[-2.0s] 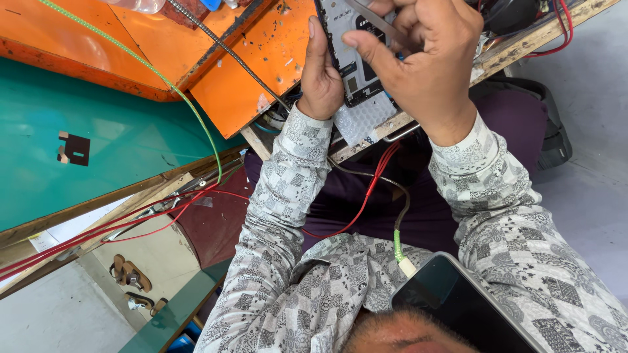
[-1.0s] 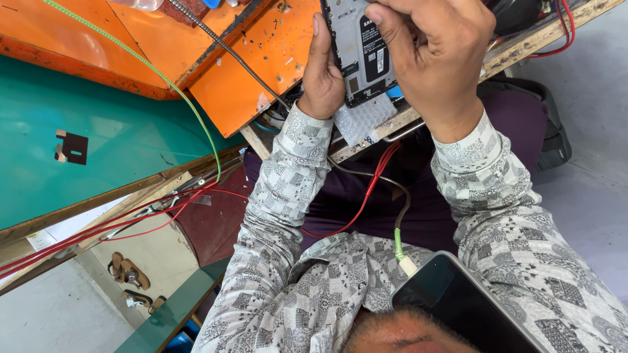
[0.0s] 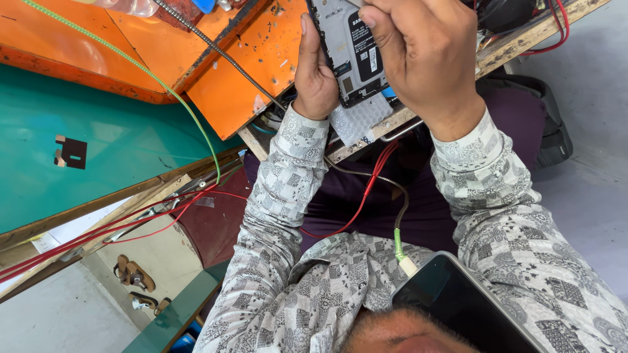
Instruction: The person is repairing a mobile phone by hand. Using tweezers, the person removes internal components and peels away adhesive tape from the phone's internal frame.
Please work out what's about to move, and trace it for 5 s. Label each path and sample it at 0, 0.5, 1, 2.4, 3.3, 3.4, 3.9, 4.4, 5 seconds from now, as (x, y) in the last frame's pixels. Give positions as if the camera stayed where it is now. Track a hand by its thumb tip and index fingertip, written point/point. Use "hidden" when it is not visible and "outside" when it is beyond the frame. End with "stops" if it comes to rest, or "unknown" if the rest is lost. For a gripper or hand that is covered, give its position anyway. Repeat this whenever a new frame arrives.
right hand: (365, 17)/(373, 10) (366, 14)/(369, 5) (368, 19)/(374, 4) (362, 21)/outside (361, 20)/outside (354, 24)/(366, 3) (367, 15)/outside (360, 19)/(370, 9) (361, 21)/(362, 3)

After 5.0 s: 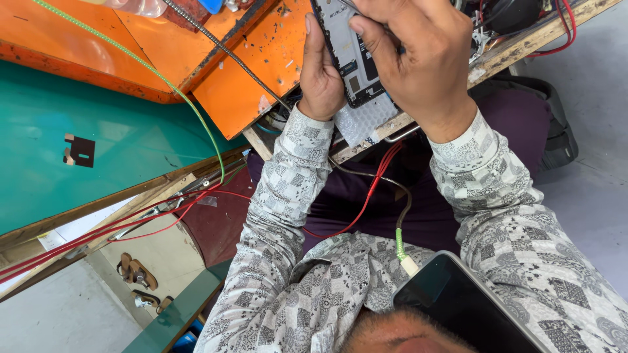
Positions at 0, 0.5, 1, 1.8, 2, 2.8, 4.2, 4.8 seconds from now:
left hand: (331, 46)/(317, 14) (322, 46)/(320, 17) (312, 38)/(334, 13) (330, 46)/(311, 18) stops
right hand: (362, 20)/(364, 2) (356, 17)/(375, 10) (362, 19)/(366, 6) (352, 27)/(367, 10) (355, 18)/(358, 7) (351, 18)/(356, 5) (357, 28)/(362, 12) (353, 26)/(362, 8)

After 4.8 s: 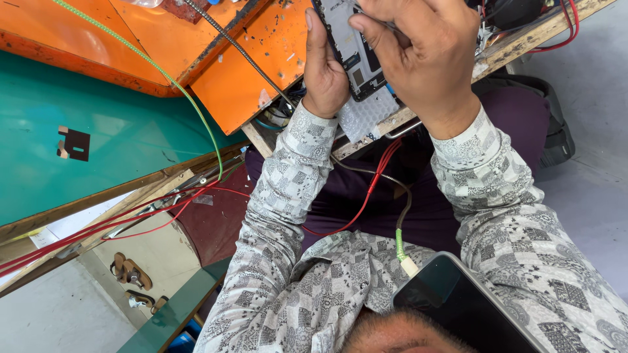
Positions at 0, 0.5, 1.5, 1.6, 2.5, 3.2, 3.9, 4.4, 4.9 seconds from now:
left hand: (333, 41)/(316, 15) (329, 43)/(314, 17) (333, 46)/(318, 19) (332, 45)/(318, 17) (337, 46)/(323, 17) (330, 46)/(315, 19) (329, 50)/(318, 22) (332, 50)/(319, 22) (326, 67)/(322, 29)
right hand: (359, 20)/(369, 1) (357, 16)/(369, 7) (362, 17)/(369, 5) (358, 18)/(364, 3) (365, 13)/outside (350, 26)/(356, 1) (360, 33)/(364, 4) (359, 24)/(364, 7) (365, 27)/(372, 13)

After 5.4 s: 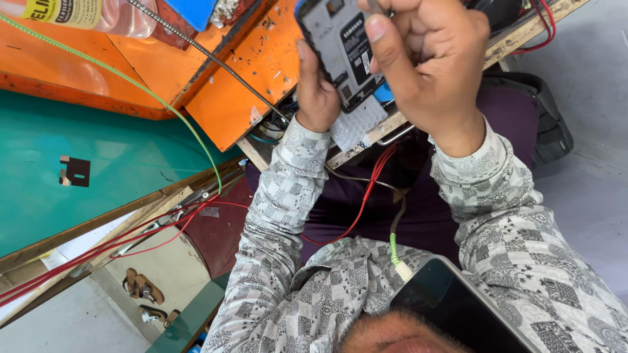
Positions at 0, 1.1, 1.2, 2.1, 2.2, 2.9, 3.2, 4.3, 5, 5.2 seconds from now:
opened Samsung phone frame: (341, 51) (332, 45) (333, 45) (329, 46) (329, 46) (350, 55) stops
metal tweezers: (375, 7) hidden hidden (416, 17) (419, 15) hidden hidden (385, 15) (391, 15) (393, 16)
left hand: (301, 49)/(343, 30) (256, 55)/(341, 9) (255, 54)/(339, 8) (254, 58)/(334, 13) (252, 57)/(336, 13) (287, 40)/(372, 32) (304, 37)/(377, 36) (316, 58)/(329, 33) (316, 61)/(314, 31) (320, 61)/(315, 29)
right hand: (382, 24)/(374, 11) outside/(428, 23) outside/(422, 27) (407, 15)/(409, 23) (412, 14)/(414, 22) outside/(399, 16) outside/(400, 14) (374, 6)/outside (383, 7)/(381, 7) (400, 6)/(381, 2)

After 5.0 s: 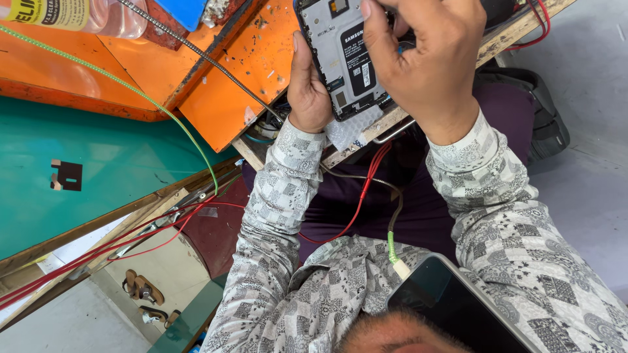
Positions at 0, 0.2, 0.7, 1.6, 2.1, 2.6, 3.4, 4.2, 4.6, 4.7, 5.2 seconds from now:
opened Samsung phone frame: (343, 53) (346, 51) (343, 58) (343, 56) (349, 55) (341, 53) (331, 53) stops
metal tweezers: (382, 12) (384, 12) (371, 8) (364, 13) (389, 11) (392, 17) (373, 29) (382, 13) (373, 21) (367, 16) (375, 17)
left hand: (310, 59)/(307, 30) (314, 59)/(307, 27) (317, 63)/(312, 33) (317, 63)/(310, 35) (317, 64)/(332, 36) (301, 56)/(320, 31) (296, 58)/(304, 29) (299, 56)/(297, 24) (299, 61)/(294, 29) (288, 55)/(311, 29) (292, 58)/(307, 26)
right hand: (374, 4)/(371, 3) (390, 2)/outside (391, 12)/outside (364, 17)/(365, 6) (355, 21)/outside (355, 12)/(373, 7) (349, 30)/(370, 14) (359, 10)/(369, 6) (352, 24)/(373, 7) (358, 24)/(365, 7) (365, 21)/(375, 7)

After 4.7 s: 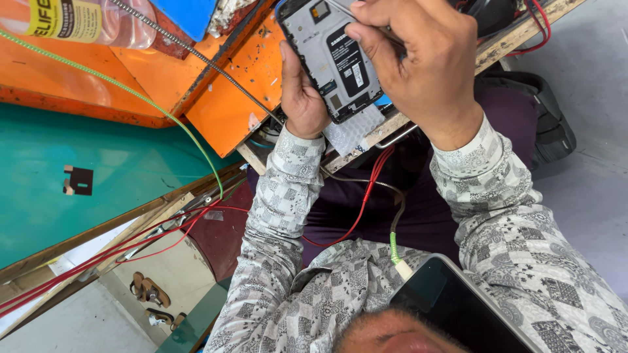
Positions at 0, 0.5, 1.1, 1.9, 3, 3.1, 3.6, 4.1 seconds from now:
opened Samsung phone frame: (331, 56) (333, 56) (334, 56) (338, 55) (321, 52) (319, 51) (312, 46) (285, 41)
metal tweezers: (365, 22) (374, 22) (373, 22) (398, 14) (439, 307) (435, 308) (387, 9) hidden
left hand: (291, 60)/(313, 35) (295, 62)/(310, 31) (302, 63)/(299, 31) (288, 51)/(329, 32) (245, 55)/(335, 16) (245, 57)/(330, 16) (265, 59)/(291, 29) (233, 58)/(281, 5)
right hand: (356, 29)/(364, 12) (364, 26)/(373, 13) (363, 28)/(371, 12) (374, 19)/(383, 6) (463, 309)/(426, 281) (448, 271)/(420, 245) (367, 11)/outside outside/(484, 10)

